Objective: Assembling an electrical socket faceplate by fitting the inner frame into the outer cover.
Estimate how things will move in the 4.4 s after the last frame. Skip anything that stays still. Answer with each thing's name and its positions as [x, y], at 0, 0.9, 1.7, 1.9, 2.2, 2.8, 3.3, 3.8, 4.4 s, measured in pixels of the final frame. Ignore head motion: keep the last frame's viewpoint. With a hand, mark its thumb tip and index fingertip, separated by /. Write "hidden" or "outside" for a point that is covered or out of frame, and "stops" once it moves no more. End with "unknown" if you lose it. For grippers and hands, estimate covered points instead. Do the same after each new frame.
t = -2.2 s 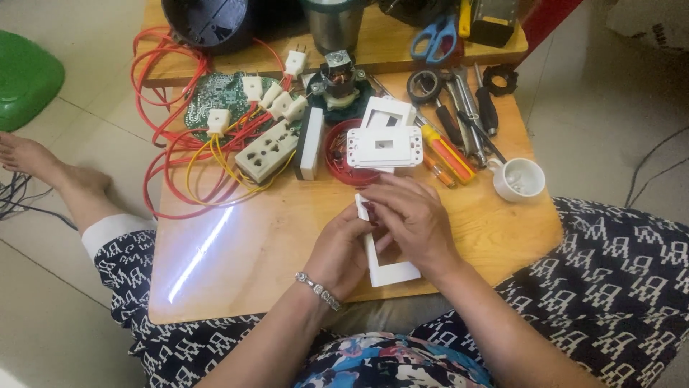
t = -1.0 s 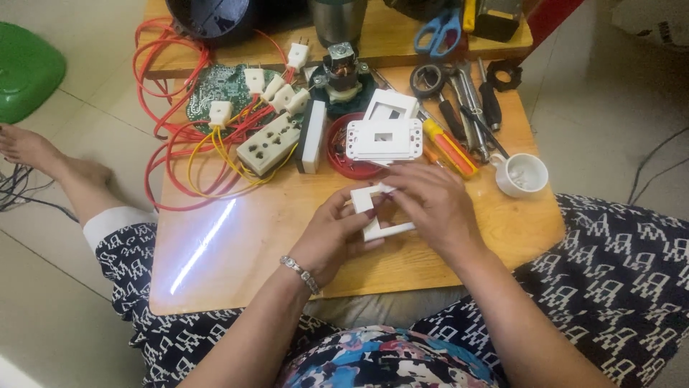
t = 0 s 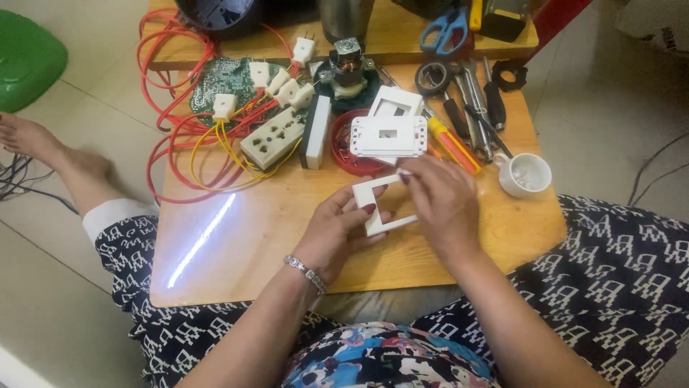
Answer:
white rectangular faceplate cover: [389, 203] [390, 240] [386, 230] [394, 235] [384, 230] [387, 225] [400, 233] [387, 213] [389, 215]
small white tissue wad: [404, 172] [368, 201] [399, 186] [374, 197] [399, 188] [403, 182] [386, 199] [398, 189] [399, 195]
left hand: [369, 211]/[370, 184] [376, 222]/[376, 205] [371, 213]/[369, 195] [380, 218]/[377, 193] [371, 210]/[365, 187] [369, 208]/[365, 184] [373, 224]/[371, 208] [357, 211]/[356, 187] [361, 215]/[360, 190]
right hand: [407, 178]/[402, 169] [379, 201]/[366, 190] [407, 193]/[396, 181] [384, 200]/[372, 188] [407, 193]/[395, 183] [407, 191]/[399, 179] [393, 207]/[379, 193] [407, 200]/[395, 187] [408, 202]/[395, 191]

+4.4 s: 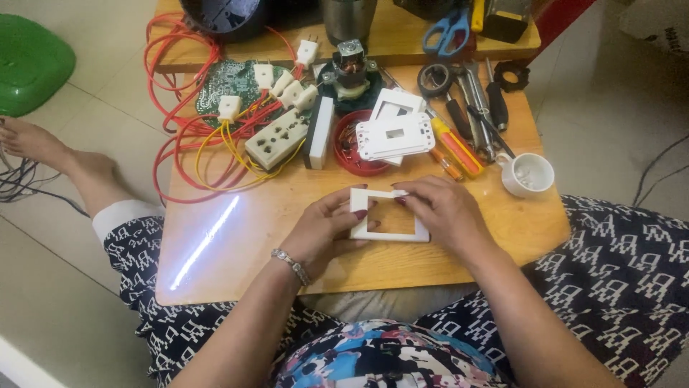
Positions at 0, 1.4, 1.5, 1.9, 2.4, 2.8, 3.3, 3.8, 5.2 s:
white rectangular faceplate cover: [390, 214] [390, 213] [388, 213] [399, 220] [395, 219] [387, 206] [388, 209] [368, 239] [376, 223]
small white tissue wad: [399, 194] [379, 185] [383, 186] [369, 190] [366, 191] [403, 179] [412, 174] [378, 192] hidden
left hand: [362, 214]/[361, 189] [366, 215]/[364, 187] [365, 215]/[362, 188] [376, 222]/[371, 197] [373, 220]/[368, 200] [362, 208]/[358, 190] [360, 209]/[360, 196] [368, 222]/[374, 206] [371, 207]/[370, 193]
right hand: [409, 201]/[396, 190] [380, 189]/[375, 181] [383, 189]/[377, 182] [369, 194]/[368, 186] [368, 195]/[365, 188] [402, 183]/[400, 181] [413, 176]/[407, 171] [383, 198]/[377, 190] [386, 190]/[376, 181]

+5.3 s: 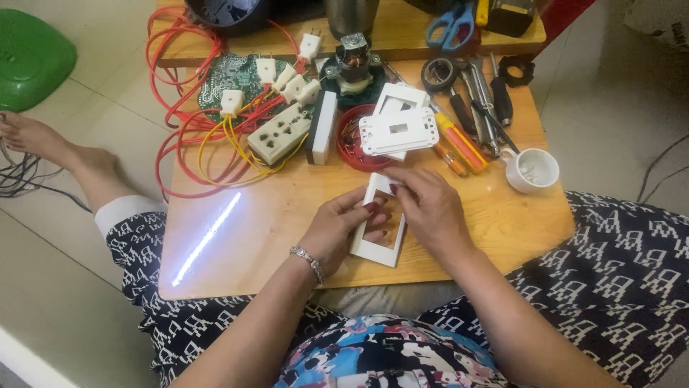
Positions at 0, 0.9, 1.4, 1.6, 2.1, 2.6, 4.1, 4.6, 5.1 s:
small white tissue wad: hidden hidden [377, 183] [375, 186] [389, 180] [396, 181] hidden hidden hidden
left hand: [374, 205]/[373, 191] [374, 205]/[372, 190] [376, 208]/[377, 191] [378, 212]/[377, 193] [381, 217]/[384, 200] [375, 203]/[377, 190] [370, 198]/[374, 194] [376, 205]/[377, 197] [378, 206]/[378, 198]
right hand: [398, 189]/[384, 176] [405, 191]/[395, 184] [389, 187]/[379, 177] [383, 190]/[373, 181] [392, 182]/[393, 182] [397, 187]/[392, 180] [374, 199]/[371, 192] [383, 194]/[375, 186] [391, 195]/[381, 188]

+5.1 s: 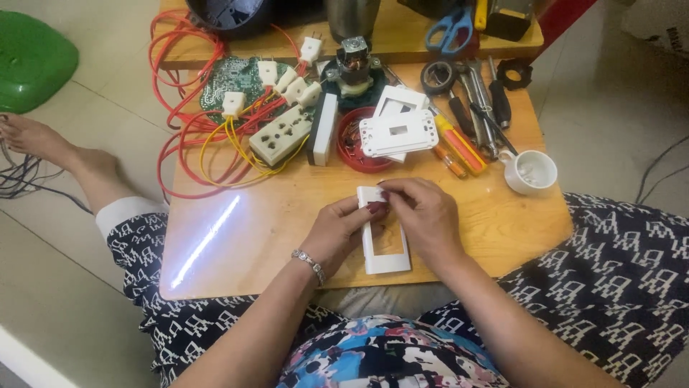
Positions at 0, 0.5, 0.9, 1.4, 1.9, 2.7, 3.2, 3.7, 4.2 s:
right hand: [391, 195]/[381, 188] [408, 196]/[395, 190] [388, 199]/[375, 191] [383, 201]/[372, 192] [381, 204]/[370, 194] [397, 200]/[387, 190] [381, 201]/[375, 189] [379, 197]/[371, 190] [392, 192]/[382, 181]

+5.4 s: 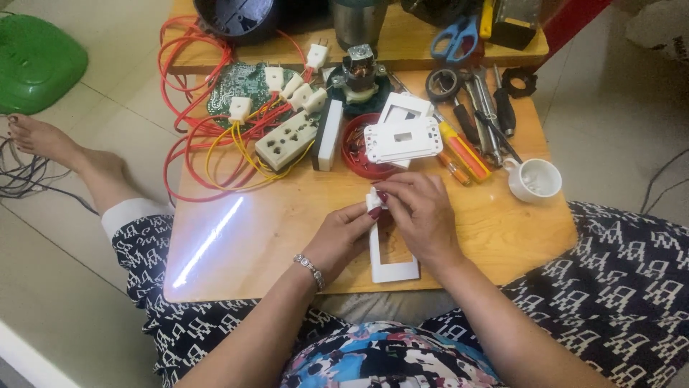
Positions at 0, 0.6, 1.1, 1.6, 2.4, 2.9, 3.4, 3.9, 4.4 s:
small white tissue wad: [374, 199] [383, 193] [380, 191] [375, 191] [384, 200] [385, 198] [385, 195] [361, 208] [402, 182]
right hand: [389, 197]/[376, 186] [395, 197]/[384, 188] [389, 194]/[380, 188] [384, 194]/[378, 188] [392, 195]/[378, 187] [393, 190]/[381, 185] [392, 191]/[384, 184] [364, 199]/[358, 195] [409, 181]/[400, 177]

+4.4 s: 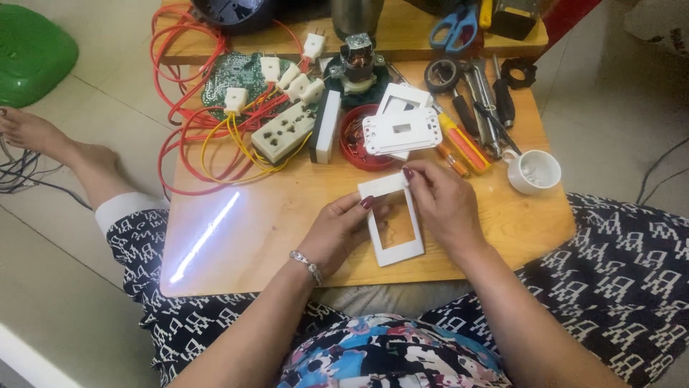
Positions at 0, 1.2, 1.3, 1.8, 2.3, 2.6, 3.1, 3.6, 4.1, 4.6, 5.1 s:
white rectangular faceplate cover: [391, 219] [391, 198] [391, 198] [399, 200] [394, 198] [397, 200] [399, 199] [402, 197] [399, 197] [401, 198] [404, 195]
small white tissue wad: [405, 176] [378, 188] [388, 186] [365, 185] [389, 177] [392, 174] [395, 175] [369, 185] [373, 186] [376, 187] [380, 188]
left hand: [372, 200]/[379, 194] [363, 191]/[377, 187] [363, 192]/[376, 187] [378, 206]/[373, 181] [376, 201]/[371, 175] [379, 202]/[373, 175] [379, 204]/[376, 173] [378, 205]/[374, 177] [376, 205]/[372, 175] [378, 218]/[371, 179] [380, 221]/[374, 177]
right hand: [412, 175]/[403, 171] [387, 186]/[373, 178] [399, 185]/[388, 176] [374, 187]/[367, 181] [392, 200]/[389, 172] [404, 182]/[392, 170] [410, 183]/[398, 167] [378, 188]/[374, 181] [378, 192]/[375, 183] [376, 204]/[368, 197] [385, 194]/[380, 185]

